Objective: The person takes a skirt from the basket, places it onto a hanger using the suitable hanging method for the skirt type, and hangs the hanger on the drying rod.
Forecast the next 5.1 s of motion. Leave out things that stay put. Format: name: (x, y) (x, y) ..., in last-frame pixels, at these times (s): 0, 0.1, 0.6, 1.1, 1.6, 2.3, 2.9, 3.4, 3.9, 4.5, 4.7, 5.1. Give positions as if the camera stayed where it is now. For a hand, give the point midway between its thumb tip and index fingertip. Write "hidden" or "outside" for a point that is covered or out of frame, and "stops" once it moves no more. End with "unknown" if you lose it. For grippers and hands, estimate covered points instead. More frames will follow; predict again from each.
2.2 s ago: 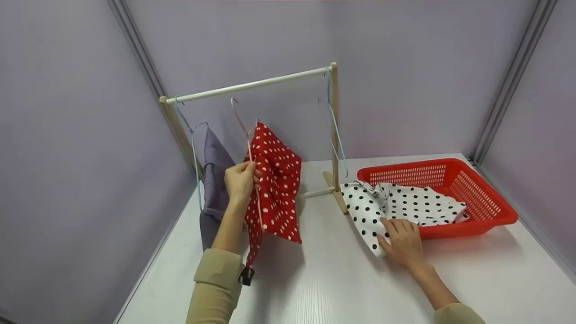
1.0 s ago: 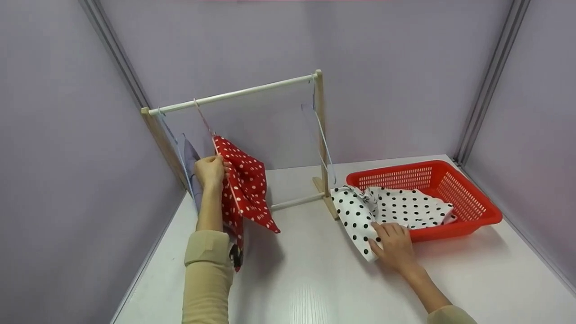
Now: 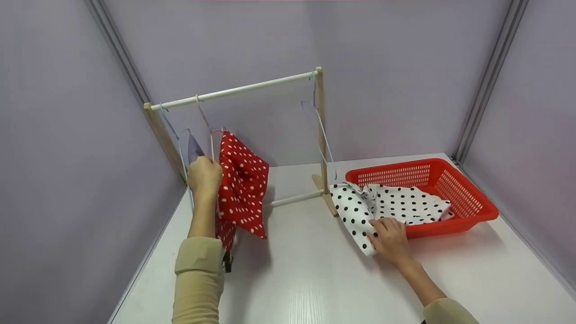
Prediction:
left hand: (211, 168) (211, 168) (235, 173) (316, 221) (354, 263) (374, 234) (376, 233) (374, 234) (371, 231) (370, 231) (370, 231) (367, 228)
right hand: (368, 228) (370, 228) (376, 230) (381, 233) (388, 236) (393, 236) (398, 233) (388, 230) (391, 232) (395, 232) (396, 232) (401, 233)

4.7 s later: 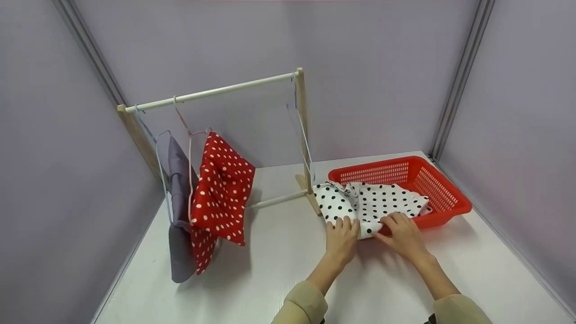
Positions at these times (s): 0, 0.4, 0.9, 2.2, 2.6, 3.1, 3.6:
white skirt with black polka dots: (364, 202) (365, 203) (362, 203) (345, 199) (344, 200) (334, 198) (330, 206)
left hand: (352, 228) (349, 225) (339, 210) (319, 202) (317, 202) (301, 201) (283, 208)
right hand: (377, 229) (382, 229) (384, 229) (412, 221) stops

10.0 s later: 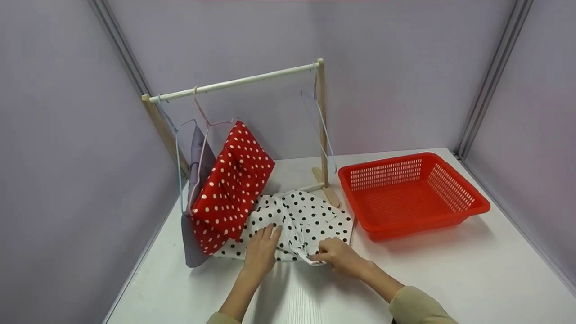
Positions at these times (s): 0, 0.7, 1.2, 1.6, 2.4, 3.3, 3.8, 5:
left hand: (272, 237) (277, 235) (275, 246) (272, 240) (255, 246) (256, 266) stops
right hand: (314, 260) (325, 264) (314, 278) (323, 261) (338, 237) (344, 249) (343, 248) (331, 222)

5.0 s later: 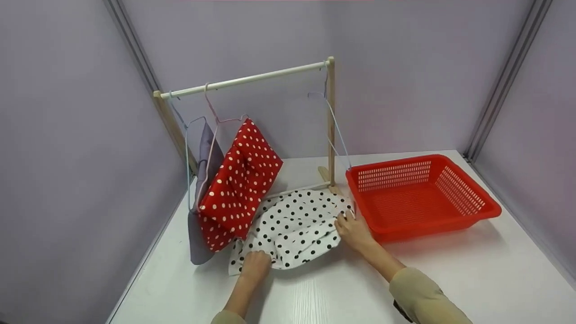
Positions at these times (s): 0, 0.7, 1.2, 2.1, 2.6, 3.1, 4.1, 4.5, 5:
white skirt with black polka dots: (294, 229) (292, 232) (286, 230) (287, 243) stops
left hand: (261, 265) (246, 265) (236, 262) (239, 270) (238, 286) (248, 291) (248, 288) (248, 285) (238, 282)
right hand: (338, 223) (334, 245) (323, 236) (326, 271) (323, 280) (330, 259) (331, 266) (332, 273) (333, 274)

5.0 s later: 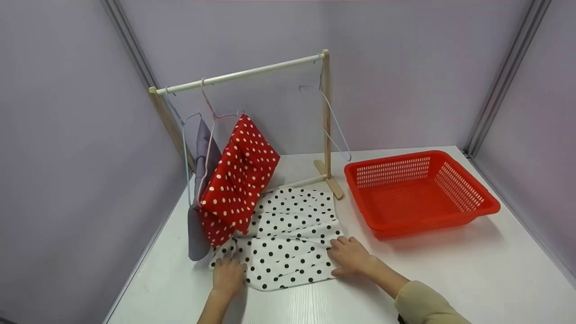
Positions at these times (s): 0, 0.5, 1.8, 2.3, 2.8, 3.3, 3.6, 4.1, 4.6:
light blue wire hanger: (328, 113) (328, 113) (328, 113) (328, 113) (328, 112) (329, 101) (334, 116) (338, 187) (342, 226)
left hand: (240, 275) (258, 272) (319, 272) stops
right hand: (332, 264) (332, 265) (338, 207) (357, 142) (348, 140) (336, 125) (345, 144) (349, 209) (346, 233)

